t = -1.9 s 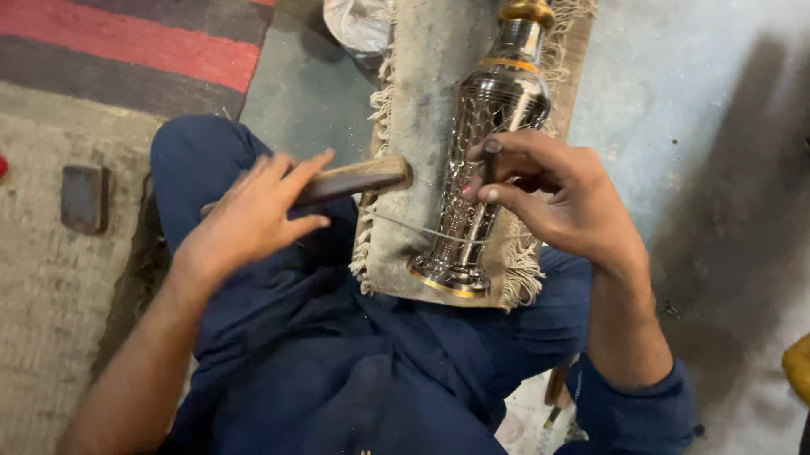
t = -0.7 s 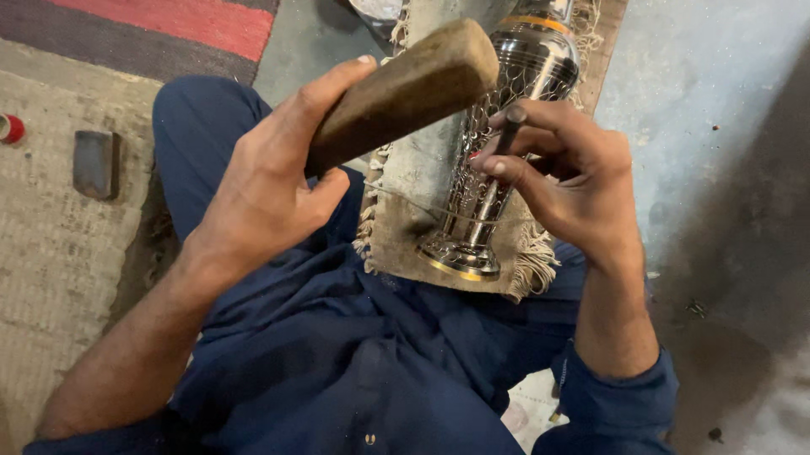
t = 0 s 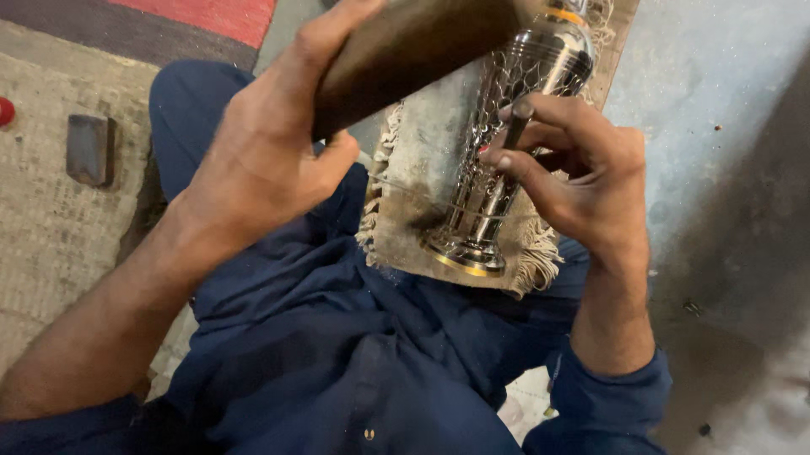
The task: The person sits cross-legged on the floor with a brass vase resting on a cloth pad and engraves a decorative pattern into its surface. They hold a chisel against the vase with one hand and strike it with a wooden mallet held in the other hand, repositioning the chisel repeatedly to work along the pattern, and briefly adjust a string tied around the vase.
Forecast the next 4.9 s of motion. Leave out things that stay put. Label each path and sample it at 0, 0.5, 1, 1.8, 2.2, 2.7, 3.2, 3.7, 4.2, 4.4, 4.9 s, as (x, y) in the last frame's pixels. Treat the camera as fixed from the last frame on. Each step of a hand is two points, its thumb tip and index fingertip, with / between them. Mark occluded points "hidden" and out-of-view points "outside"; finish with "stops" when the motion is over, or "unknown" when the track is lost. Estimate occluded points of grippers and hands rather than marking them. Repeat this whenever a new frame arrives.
wooden mallet: (380, 66) (363, 88) (387, 49) (356, 75) (324, 51) (354, 92) (382, 64) (380, 59) (379, 67) (371, 43) (358, 63)
small metal chisel: (513, 131) (514, 132) (512, 134) (517, 139) (554, 118) (519, 112) (520, 111) (518, 112) (519, 117) stops
left hand: (343, 132)/(380, 29) (325, 93)/(383, 24) (338, 95)/outside (316, 92)/(388, 14) (369, 121)/(339, 34) (342, 151)/(337, 79) (335, 125)/(367, 31) (344, 104)/outside (321, 80)/(382, 10) (321, 81)/(377, 20) (319, 63)/outside
right hand: (498, 154)/(517, 110) (501, 154)/(516, 108) (508, 154)/(519, 113) (517, 156)/(532, 115) (540, 138)/(559, 96) (512, 135)/(523, 86) (506, 136)/(522, 91) (508, 138)/(528, 93) (507, 140)/(521, 95) (509, 142)/(517, 93) (510, 145)/(512, 96)

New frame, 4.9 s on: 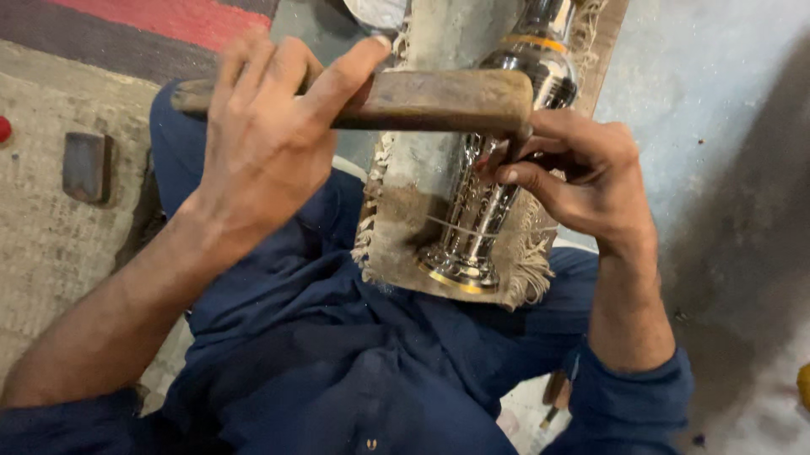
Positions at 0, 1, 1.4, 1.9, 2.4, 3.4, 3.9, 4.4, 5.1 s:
wooden mallet: (361, 100) (367, 65) (374, 92) (277, 84) (293, 139) (328, 145) (328, 102) (355, 106) (324, 83)
small metal chisel: (511, 150) (510, 152) (517, 136) (489, 151) (504, 123) (482, 128) (481, 123) (485, 121) (490, 125)
left hand: (323, 98)/(372, 41) (318, 110)/(368, 45) (336, 126)/(363, 47) (326, 126)/(323, 40) (347, 205)/(329, 122) (323, 169)/(333, 95) (333, 158)/(321, 76) (336, 148)/(339, 70) (335, 143)/(338, 71)
right hand: (505, 172)/(506, 127) (506, 168)/(503, 136) (507, 159)/(513, 114) (498, 170)/(487, 133) (503, 156)/(504, 104) (483, 151)/(481, 103) (479, 150)/(480, 101) (483, 150)/(486, 97) (485, 149)/(492, 97)

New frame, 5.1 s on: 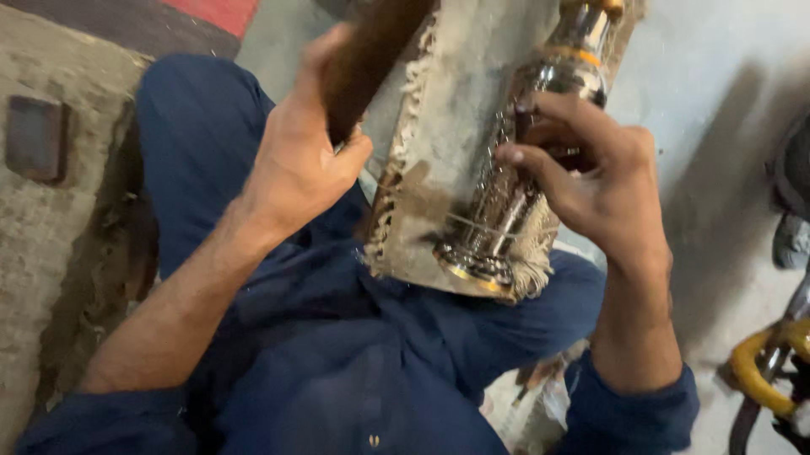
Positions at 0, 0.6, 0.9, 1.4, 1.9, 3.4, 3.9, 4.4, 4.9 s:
wooden mallet: (358, 70) (347, 79) (391, 106) (327, 73) (373, 72) (460, 30) (424, 39) (446, 11) (395, 33)
small metal chisel: (521, 128) (516, 128) (516, 131) (594, 119) (557, 119) (553, 125) (554, 125) (554, 125) (546, 106)
left hand: (358, 132)/(380, 60) (359, 127)/(377, 52) (357, 130)/(377, 47) (366, 135)/(347, 46) (393, 139)/(392, 68) (382, 61)/outside (374, 60)/outside (370, 58)/outside (381, 93)/outside
right hand: (513, 150)/(527, 100) (517, 154)/(522, 104) (516, 156)/(520, 108) (564, 135)/(583, 110) (538, 140)/(562, 102) (532, 140)/(559, 106) (532, 141)/(557, 99) (534, 139)/(558, 95) (531, 131)/(548, 85)

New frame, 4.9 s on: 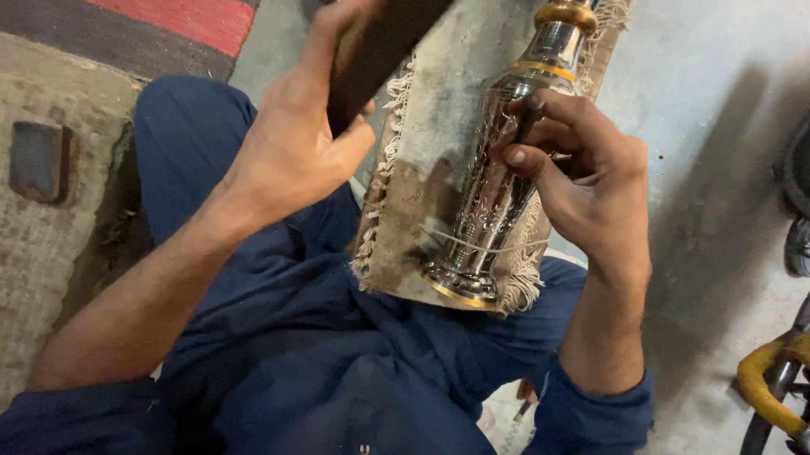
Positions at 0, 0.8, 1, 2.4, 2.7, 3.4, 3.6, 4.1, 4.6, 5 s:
wooden mallet: (370, 57) (334, 101) (331, 112) (383, 112) (386, 113) (382, 115) (378, 112) (376, 98) (374, 113) (373, 114)
small metal chisel: (525, 123) (526, 152) (529, 154) (516, 150) (518, 152) (517, 158) (520, 157) (524, 140) (504, 150) (513, 150)
left hand: (361, 114)/(373, 8) (379, 168)/(361, 81) (356, 176)/(341, 118) (340, 133)/(396, 73) (334, 138)/(388, 75) (346, 110)/(393, 46) (324, 92)/(394, 45) (335, 116)/(397, 33) (333, 120)/(390, 62) (347, 132)/(369, 66)
right hand: (512, 147)/(526, 102) (523, 175)/(527, 139) (517, 171)/(529, 134) (506, 168)/(516, 126) (508, 170)/(514, 128) (510, 175)/(512, 133) (512, 174)/(514, 135) (513, 159)/(521, 120) (503, 167)/(503, 123) (524, 159)/(529, 125)

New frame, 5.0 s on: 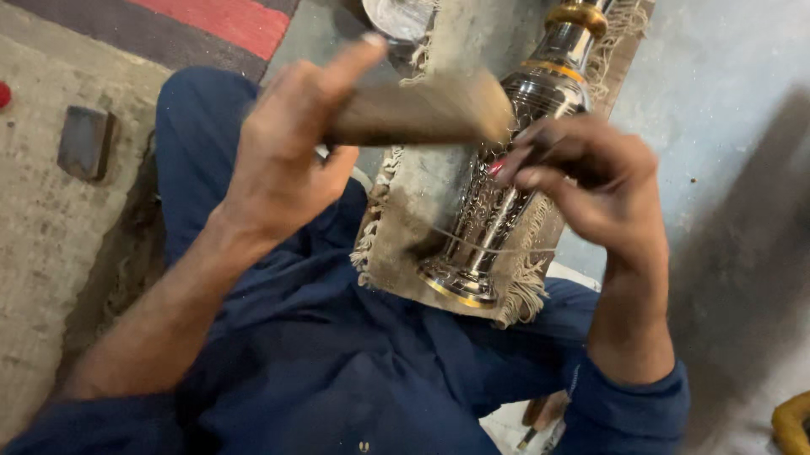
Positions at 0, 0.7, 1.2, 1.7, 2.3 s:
wooden mallet: (380, 115) (358, 112) (399, 111) (395, 81) (392, 94)
small metal chisel: (518, 159) (529, 141) (526, 141) (524, 143) (523, 148)
left hand: (357, 132)/(375, 68) (362, 169)/(354, 108) (355, 138)/(390, 63) (349, 113)/(404, 56) (355, 120)/(393, 47)
right hand: (530, 169)/(534, 135) (521, 159)/(532, 118) (513, 162)/(532, 121) (517, 165)/(529, 122) (517, 168)/(520, 128)

